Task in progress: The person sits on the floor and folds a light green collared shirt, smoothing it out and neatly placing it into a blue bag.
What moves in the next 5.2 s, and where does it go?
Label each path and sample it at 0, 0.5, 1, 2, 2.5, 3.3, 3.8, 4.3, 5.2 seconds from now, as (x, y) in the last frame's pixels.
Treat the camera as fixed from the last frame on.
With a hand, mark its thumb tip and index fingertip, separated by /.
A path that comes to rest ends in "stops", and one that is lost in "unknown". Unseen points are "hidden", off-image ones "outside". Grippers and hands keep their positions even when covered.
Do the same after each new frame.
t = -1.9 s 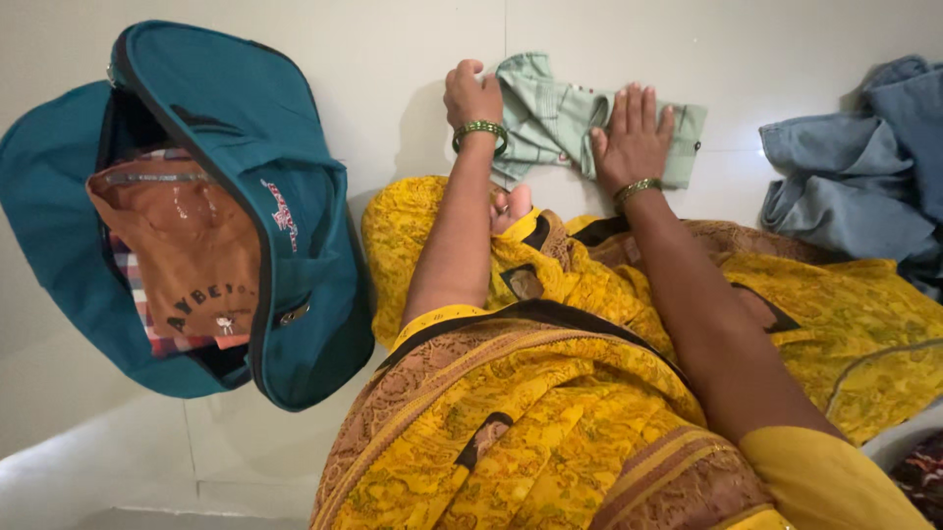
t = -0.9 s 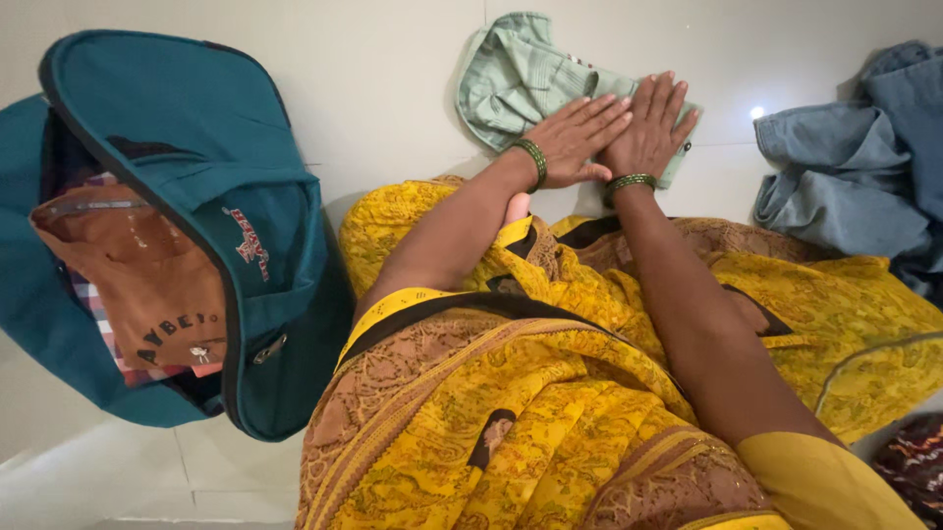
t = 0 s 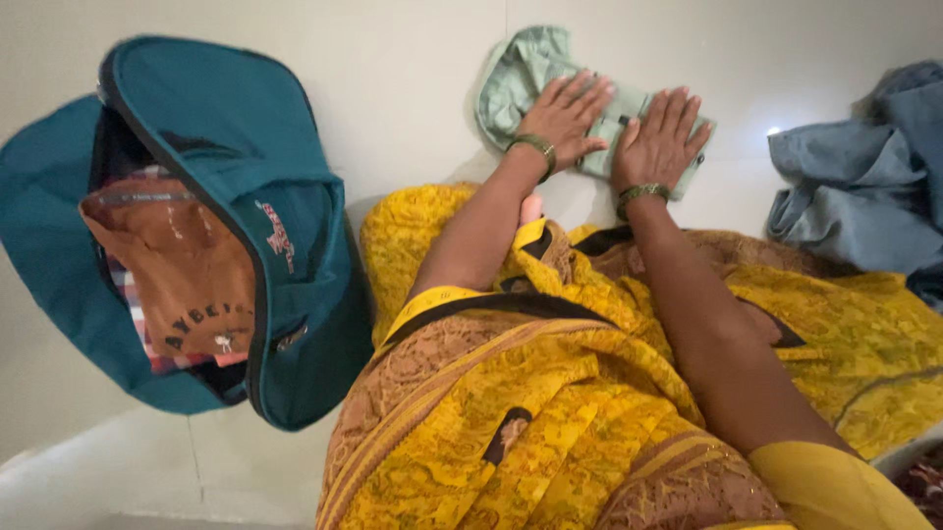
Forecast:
light green collared shirt: (597, 118) (588, 111) (594, 125) (643, 162) (646, 171) (647, 158) (639, 154) (644, 143) (639, 159)
left hand: (608, 140)/(610, 84) (494, 93)/(486, 84) (519, 78)/(507, 44) (619, 192)/(605, 180) (629, 149)/(625, 133) (621, 142)/(606, 120) (621, 147)/(614, 131) (621, 131)/(613, 126) (620, 148)/(590, 150)
right hand: (635, 119)/(667, 90) (633, 120)/(664, 90) (637, 234)/(640, 212) (667, 219)/(666, 197) (691, 166)/(703, 149) (674, 158)/(703, 147) (653, 161)/(689, 124) (643, 174)/(635, 155) (666, 153)/(689, 126)

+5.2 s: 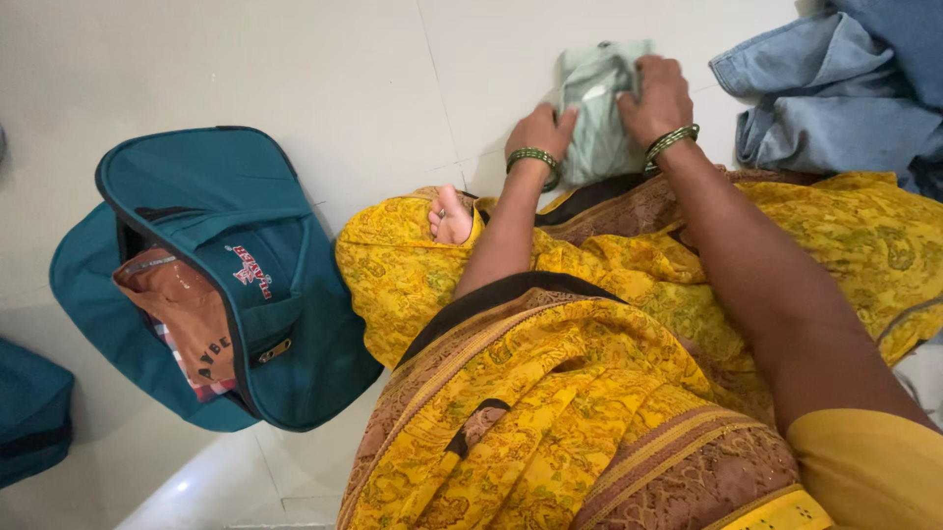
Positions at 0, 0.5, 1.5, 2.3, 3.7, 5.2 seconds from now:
light green collared shirt: (598, 112) (594, 126) (590, 125) (584, 126) (590, 118) (115, 231)
left hand: (573, 107)/(551, 118) (560, 92)/(559, 89) (571, 98)/(564, 92) (551, 137)/(533, 119) (579, 132)/(574, 123) (127, 293)/(102, 257)
right hand: (623, 97)/(639, 63) (620, 103)/(623, 85) (605, 90)/(609, 81) (607, 137)/(640, 92) (615, 128)/(624, 129) (577, 163)/(577, 163)

